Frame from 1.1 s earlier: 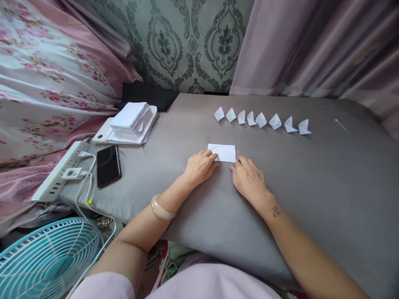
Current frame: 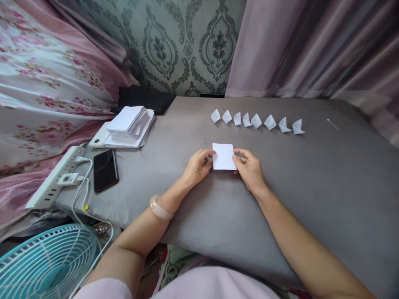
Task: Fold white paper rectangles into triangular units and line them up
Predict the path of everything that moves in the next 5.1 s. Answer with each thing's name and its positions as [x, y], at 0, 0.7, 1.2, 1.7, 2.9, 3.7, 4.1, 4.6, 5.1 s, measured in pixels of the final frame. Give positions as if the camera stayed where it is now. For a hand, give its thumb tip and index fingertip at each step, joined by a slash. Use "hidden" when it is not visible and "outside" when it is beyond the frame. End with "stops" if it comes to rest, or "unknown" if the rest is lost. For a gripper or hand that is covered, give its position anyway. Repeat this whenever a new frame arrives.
white paper rectangle: [224, 157] [221, 157] [221, 155] [220, 155] [219, 156] [217, 150] [214, 152] stops
left hand: [210, 162]/[216, 155] [213, 162]/[215, 162] [213, 157]/[211, 161] [213, 158]/[209, 161] [213, 159]/[210, 158] [214, 160]/[214, 161] [211, 163]/[212, 161] stops
right hand: [232, 156]/[232, 152] [234, 169]/[229, 160] [228, 157]/[231, 162] [227, 156]/[231, 162] [227, 160]/[223, 161] [226, 160]/[222, 161] [224, 162]/[221, 160] [222, 157]/[223, 160] [223, 155]/[224, 160]

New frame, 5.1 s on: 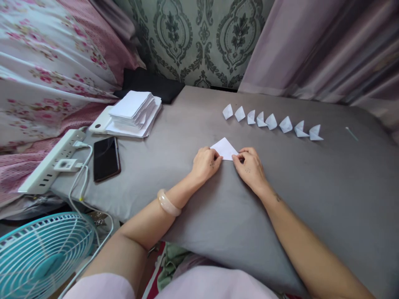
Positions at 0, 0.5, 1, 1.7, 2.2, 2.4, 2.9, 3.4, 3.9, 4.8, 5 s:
left hand: [221, 157]/[219, 160] [220, 156]/[218, 161] [217, 157]/[216, 154] [219, 160]/[230, 154] [219, 158]/[226, 152] [219, 157]/[215, 143] [212, 150]/[212, 148] [213, 158]/[216, 154] [216, 171]/[222, 162] [223, 166]/[224, 167] [223, 162]/[221, 163]
right hand: [234, 156]/[235, 160] [233, 156]/[235, 161] [233, 156]/[236, 160] [239, 161]/[231, 157] [221, 167]/[225, 156] [220, 166]/[224, 155] [223, 165]/[223, 156] [228, 164]/[223, 159] [233, 160]/[225, 158] [237, 167]/[225, 165] [239, 168]/[226, 166]

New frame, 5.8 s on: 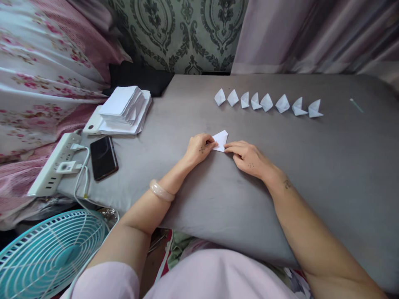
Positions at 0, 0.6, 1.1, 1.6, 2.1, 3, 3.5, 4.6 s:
left hand: [216, 144]/[214, 145] [216, 144]/[214, 146] [213, 143]/[211, 145] [212, 143]/[211, 145] [213, 143]/[211, 145] [227, 166]/[219, 149] [215, 158]/[207, 146] [211, 146]/[210, 139]
right hand: [236, 154]/[222, 152] [235, 155]/[220, 154] [233, 153]/[220, 154] [232, 153]/[220, 155] [231, 154]/[219, 155] [231, 153]/[215, 146] [229, 155]/[215, 148] [217, 150]/[221, 135]

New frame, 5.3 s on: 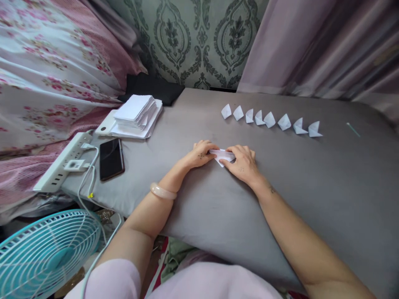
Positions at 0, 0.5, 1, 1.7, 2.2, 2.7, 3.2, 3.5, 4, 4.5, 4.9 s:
white paper rectangle: [223, 156] [222, 157] [223, 157] [223, 155] [223, 157] [223, 157] [224, 150] [225, 151] [226, 147] [226, 153] [225, 153]
left hand: [215, 156]/[219, 152] [215, 155]/[219, 154] [215, 155]/[220, 156] [213, 163]/[215, 162] [218, 156]/[211, 162] [212, 150]/[212, 151] [218, 147]/[214, 144] [217, 146]/[214, 148] [216, 148]/[214, 150] [214, 156]/[213, 159] [214, 156]/[212, 156]
right hand: [221, 160]/[225, 153] [231, 157]/[228, 155] [235, 158]/[227, 158] [217, 164]/[219, 153] [230, 158]/[233, 160] [233, 155]/[233, 146] [235, 150]/[234, 149] [237, 150]/[236, 148] [240, 150]/[236, 151] [237, 158]/[235, 160] [237, 155]/[237, 158]

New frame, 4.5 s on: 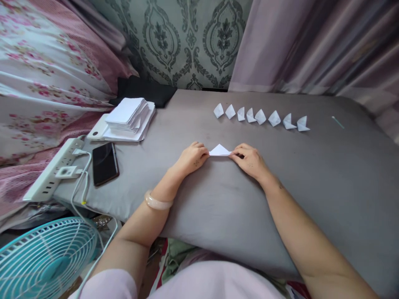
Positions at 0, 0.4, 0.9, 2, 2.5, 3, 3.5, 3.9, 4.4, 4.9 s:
white paper rectangle: [219, 150] [219, 151] [219, 151] [219, 151] [222, 150] [219, 150] [218, 150] [220, 151] [224, 149] [231, 140]
left hand: [208, 155]/[208, 158] [208, 154]/[207, 155] [207, 152]/[205, 155] [208, 152]/[204, 156] [210, 156]/[222, 154] [210, 159]/[215, 159] [203, 161]/[205, 164] [208, 160]/[205, 161] [215, 153]/[215, 153] [224, 146]/[223, 150]
right hand: [231, 155]/[229, 157] [230, 152]/[231, 155] [231, 150]/[234, 157] [231, 153]/[234, 157] [237, 151]/[237, 150] [217, 162]/[215, 153] [217, 163]/[218, 153] [231, 160]/[232, 157] [244, 151]/[238, 146] [235, 143]/[234, 139]

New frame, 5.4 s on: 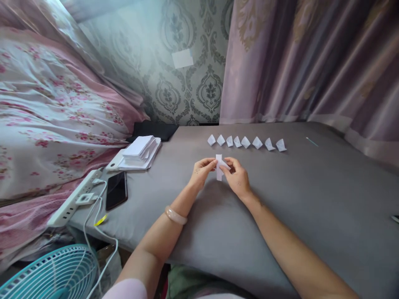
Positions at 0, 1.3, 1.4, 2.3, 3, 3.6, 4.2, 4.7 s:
white paper rectangle: [220, 167] [216, 168] [216, 169] [216, 177] [216, 176] [215, 177] [219, 175] [217, 174]
left hand: [218, 161]/[218, 161] [215, 164]/[215, 159] [216, 164]/[215, 159] [212, 165]/[215, 162] [212, 164]/[211, 166] [212, 165]/[211, 166] [217, 165]/[218, 164] [217, 164]/[217, 164]
right hand: [221, 166]/[224, 160] [218, 168]/[214, 160] [218, 168]/[214, 160] [216, 166]/[216, 167] [217, 167]/[212, 165] [215, 168]/[214, 169] [220, 164]/[220, 167] [220, 165]/[218, 166]

